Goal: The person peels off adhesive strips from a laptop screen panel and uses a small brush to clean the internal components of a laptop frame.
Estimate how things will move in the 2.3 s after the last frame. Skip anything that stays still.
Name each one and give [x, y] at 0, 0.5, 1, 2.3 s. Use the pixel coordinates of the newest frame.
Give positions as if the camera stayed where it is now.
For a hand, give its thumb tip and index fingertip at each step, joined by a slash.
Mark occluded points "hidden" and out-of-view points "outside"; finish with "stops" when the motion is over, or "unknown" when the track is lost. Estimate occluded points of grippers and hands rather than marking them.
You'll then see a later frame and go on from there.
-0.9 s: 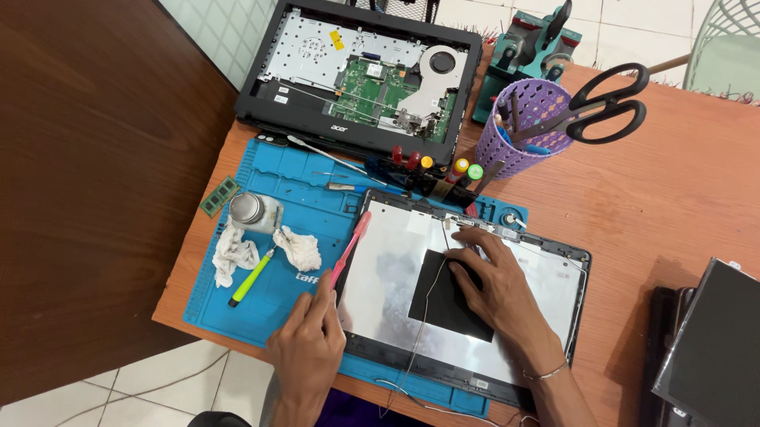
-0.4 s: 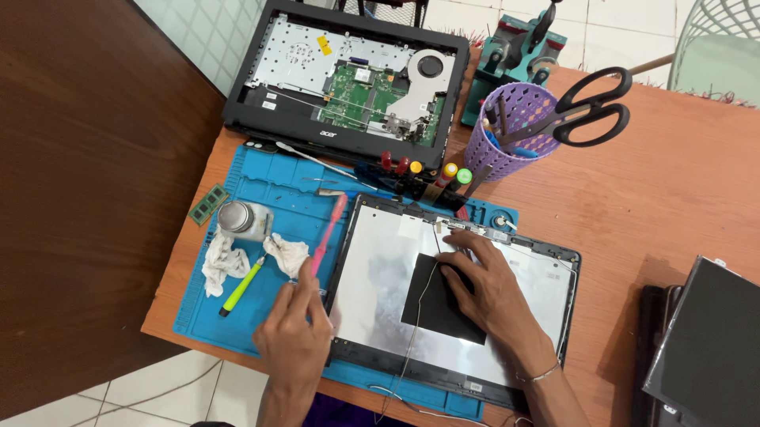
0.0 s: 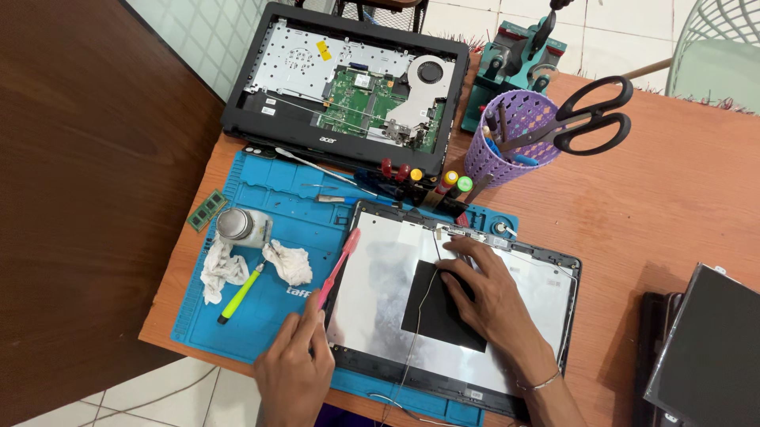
pink toothbrush: [337, 269] [328, 245] [330, 235] [337, 236]
left hand: [318, 319]/[315, 294] [312, 300]/[309, 273] [316, 286]/[312, 259] [321, 283]/[317, 257]

